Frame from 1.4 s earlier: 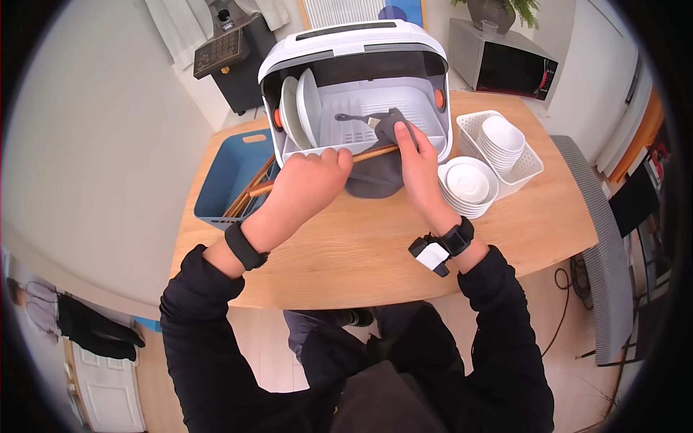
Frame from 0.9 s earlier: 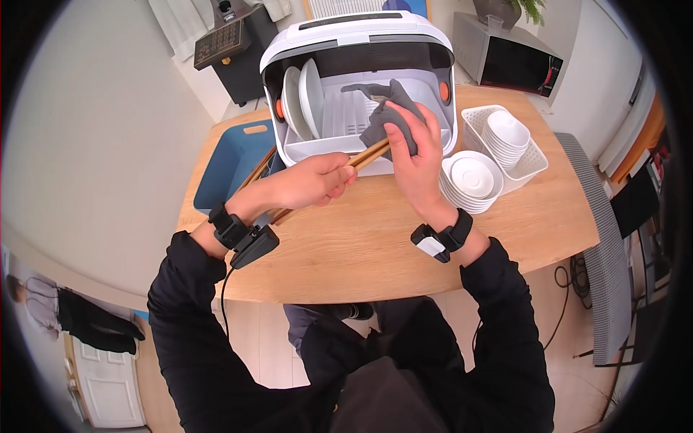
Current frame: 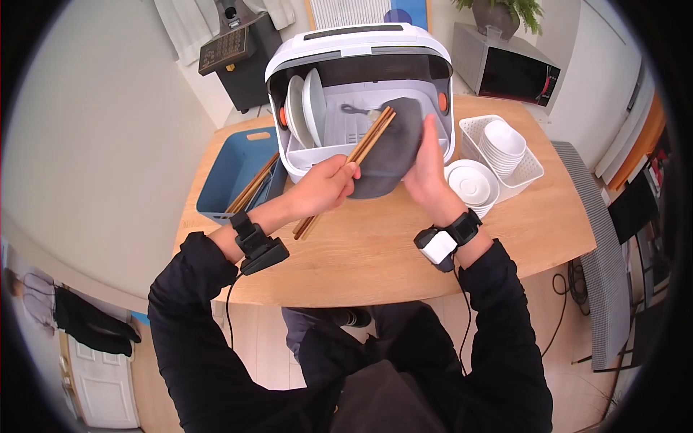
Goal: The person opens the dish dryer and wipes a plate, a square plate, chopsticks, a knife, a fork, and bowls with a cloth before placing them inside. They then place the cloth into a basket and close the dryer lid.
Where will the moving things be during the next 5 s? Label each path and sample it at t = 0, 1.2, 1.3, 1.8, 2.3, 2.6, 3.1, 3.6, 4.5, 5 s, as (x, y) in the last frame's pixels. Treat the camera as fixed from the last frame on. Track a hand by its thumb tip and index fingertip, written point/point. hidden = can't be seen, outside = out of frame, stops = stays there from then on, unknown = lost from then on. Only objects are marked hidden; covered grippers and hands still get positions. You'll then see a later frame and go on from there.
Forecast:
gray cloth: (392, 146) (376, 151) (384, 133) (374, 156) (366, 164) (354, 166) (421, 130) (410, 131) (391, 131) (396, 116)
bunch of wooden chopsticks: (345, 171) (370, 140) (367, 140) (364, 146) (370, 177) (366, 165) (338, 152) (348, 163) (333, 177) (329, 152)
left hand: (354, 165)/(356, 181) (363, 166)/(366, 180) (363, 166)/(365, 180) (362, 173)/(366, 187) (316, 139)/(328, 124) (315, 168)/(312, 164) (291, 178)/(281, 183) (317, 191)/(310, 199) (332, 186)/(322, 185) (331, 160)/(331, 148)
right hand: (427, 113)/(396, 113) (381, 118)/(373, 122) (387, 105)/(379, 110) (374, 128)/(367, 135) (358, 166)/(359, 152) (365, 177)/(350, 149) (414, 126)/(413, 113) (423, 109)/(417, 96) (389, 123)/(399, 105) (395, 98)/(408, 81)

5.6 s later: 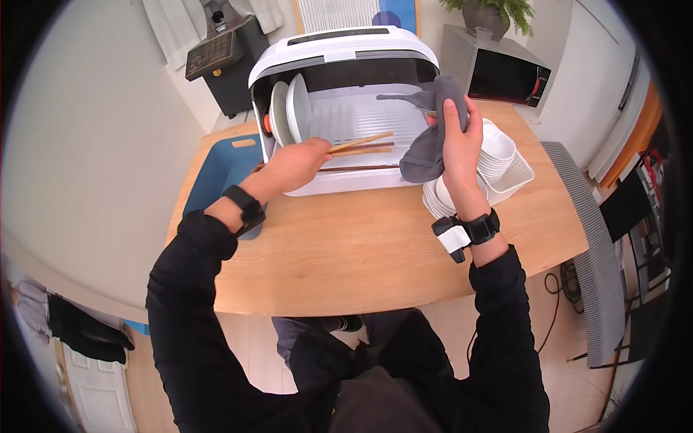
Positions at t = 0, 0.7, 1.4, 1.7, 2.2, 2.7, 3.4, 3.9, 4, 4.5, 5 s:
gray cloth: (435, 128) (434, 134) (410, 151) (402, 157) (401, 157) (400, 157) (396, 159) (389, 152) (374, 152) (386, 141) (386, 141)
bunch of wooden chopsticks: (325, 152) (357, 164) (330, 168) (330, 168) (330, 168) (330, 168) (330, 168) (330, 168) (330, 168) hidden hidden
bunch of brown and tan chopsticks: hidden hidden hidden hidden (237, 192) (239, 191) (226, 174) (258, 162) (291, 158) (329, 175) (326, 160)
left hand: (328, 156)/(326, 152) (350, 169)/(352, 163) (235, 178)/(232, 175) (235, 197)/(230, 195) (234, 203)/(228, 199) (235, 203)/(228, 198) (221, 183)/(221, 180) (256, 172)/(257, 159) (285, 170)/(289, 160) (331, 178)/(338, 181) (330, 161)/(331, 155)
right hand: (448, 100)/(454, 96) (446, 108)/(449, 103) (426, 114)/(426, 114) (420, 128)/(410, 127) unknown

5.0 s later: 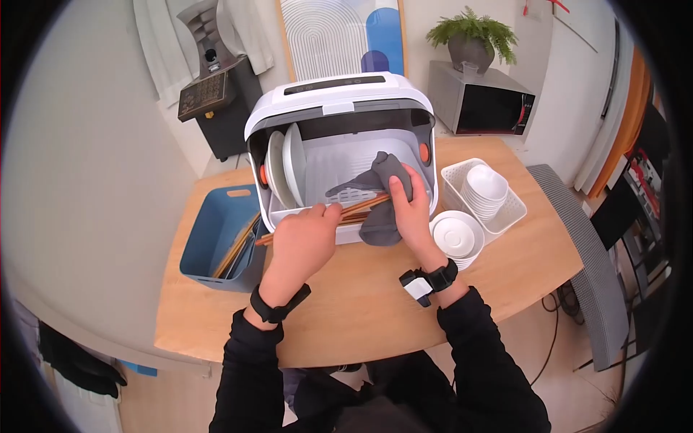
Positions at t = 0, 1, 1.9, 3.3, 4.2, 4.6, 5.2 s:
gray cloth: (386, 195) (380, 205) (372, 195) (349, 230) (357, 214) (362, 216) (364, 213)
bunch of brown and tan chopsticks: (327, 218) (312, 206) (343, 205) (351, 251) (343, 221) (338, 212) (341, 203)
left hand: (332, 219)/(333, 213) (318, 208)/(316, 205) (341, 211)/(336, 215) (312, 178)/(316, 182) (299, 194)/(298, 194) (329, 223)/(326, 197) (363, 310)/(360, 302)
right hand: (392, 179)/(396, 167) (409, 177)/(381, 174) (386, 165)/(378, 165) (330, 214)/(329, 223) (359, 227)/(355, 211) (359, 228)/(356, 212) (360, 223)/(360, 207)

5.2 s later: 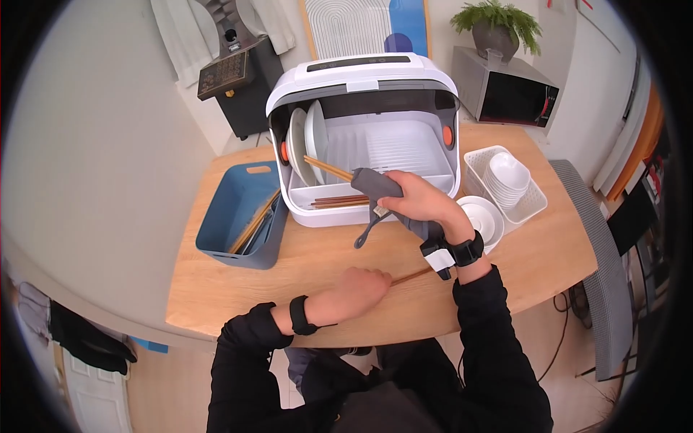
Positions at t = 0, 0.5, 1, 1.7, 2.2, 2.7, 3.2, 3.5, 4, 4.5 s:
gray cloth: (386, 193) (393, 188) (397, 188) (404, 173) (428, 160) (412, 161) (405, 173) (409, 167) (401, 171) (399, 163)
bunch of brown and tan chopsticks: (363, 182) (366, 184) (366, 188) (341, 197) (331, 180) (332, 183) (348, 188) (343, 196) (331, 201) (330, 201)
left hand: (379, 292)/(376, 284) (359, 205)/(365, 198) (367, 201)/(364, 193) (346, 200)/(341, 193) (325, 188)/(319, 187) (338, 186)/(332, 180) (350, 191)/(343, 192) (353, 196)/(346, 197) (358, 199)/(349, 182) (357, 199)/(346, 190)
right hand: (381, 202)/(382, 187) (390, 199)/(387, 185) (393, 201)/(389, 197) (396, 178)/(394, 167) (426, 132)/(420, 133) (423, 131)/(414, 130) (425, 131)/(401, 137) (428, 128)/(405, 137) (398, 142)/(395, 144) (388, 149)/(395, 138)

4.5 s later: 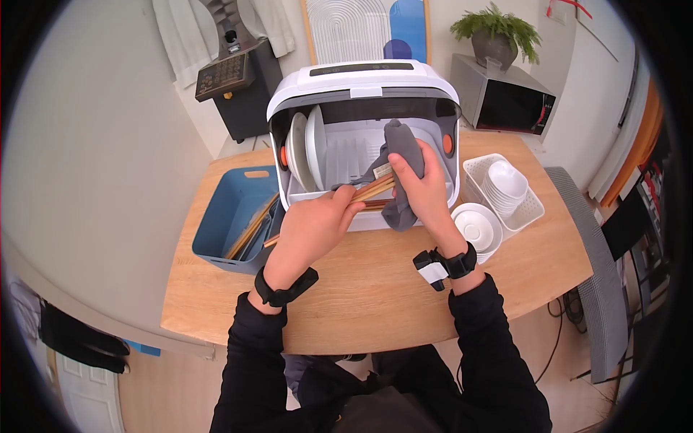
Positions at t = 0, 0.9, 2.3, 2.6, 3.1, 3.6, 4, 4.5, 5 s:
gray cloth: (402, 171) (449, 155) (445, 159) (442, 160) (443, 159) (443, 160) (441, 162) (419, 181) (420, 196)
bunch of brown and tan chopsticks: (334, 209) (383, 199) (374, 206) stops
bunch of light wooden chopsticks: hidden hidden hidden hidden (252, 227) (250, 225) (240, 205) (301, 165) (342, 182)
left hand: (359, 206)/(349, 197) (382, 205)/(380, 198) (253, 225)/(247, 217) (258, 230)/(251, 224) (256, 232)/(248, 219) (253, 228)/(247, 220) (243, 209)/(237, 208) (297, 173)/(299, 163) (346, 185)/(349, 174)
right hand: (392, 157)/(398, 146) (447, 133)/(448, 133) (441, 134)/(445, 133) (438, 134)/(443, 134) (438, 135)/(444, 134) (437, 136)/(443, 135) (435, 136)/(440, 135) (416, 148)/(410, 152) (427, 177)/(412, 170)

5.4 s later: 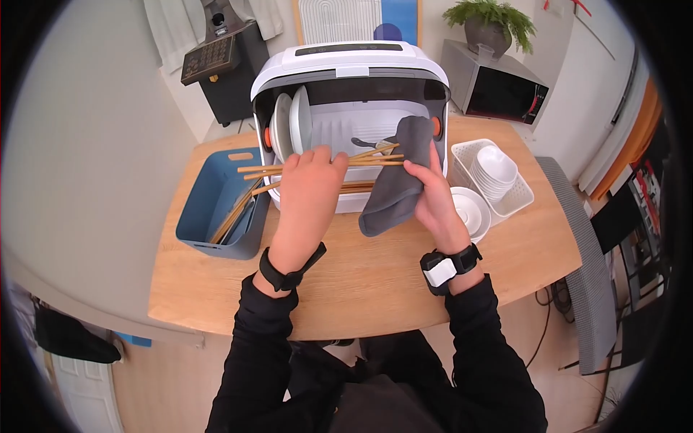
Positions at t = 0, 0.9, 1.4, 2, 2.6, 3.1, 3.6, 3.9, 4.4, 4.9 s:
gray cloth: (398, 176) (413, 165) (408, 158) (394, 160) (401, 158) (402, 159) (408, 147) (400, 148) (408, 150) (364, 158)
bunch of light wooden chopsticks: (323, 167) (343, 180) (347, 185) (333, 172) (347, 172) (355, 175) (357, 170) (344, 180) (348, 159) (343, 153)
left hand: (328, 174)/(338, 159) (359, 184)/(361, 174) (363, 185)/(367, 180) (356, 163)/(353, 153) (364, 169)/(361, 160) (366, 176)/(362, 171) (362, 167)/(365, 179) (368, 171)/(358, 165) (358, 159)/(355, 166) (350, 156)/(354, 161)
right hand: (407, 163)/(415, 133) (412, 163)/(423, 141) (425, 152)/(419, 138) (418, 111)/(404, 114) (433, 107)/(410, 108) (437, 106)/(410, 107) (439, 109)/(424, 103) (417, 116)/(407, 108) (451, 107)/(419, 102) (380, 145)/(365, 132)

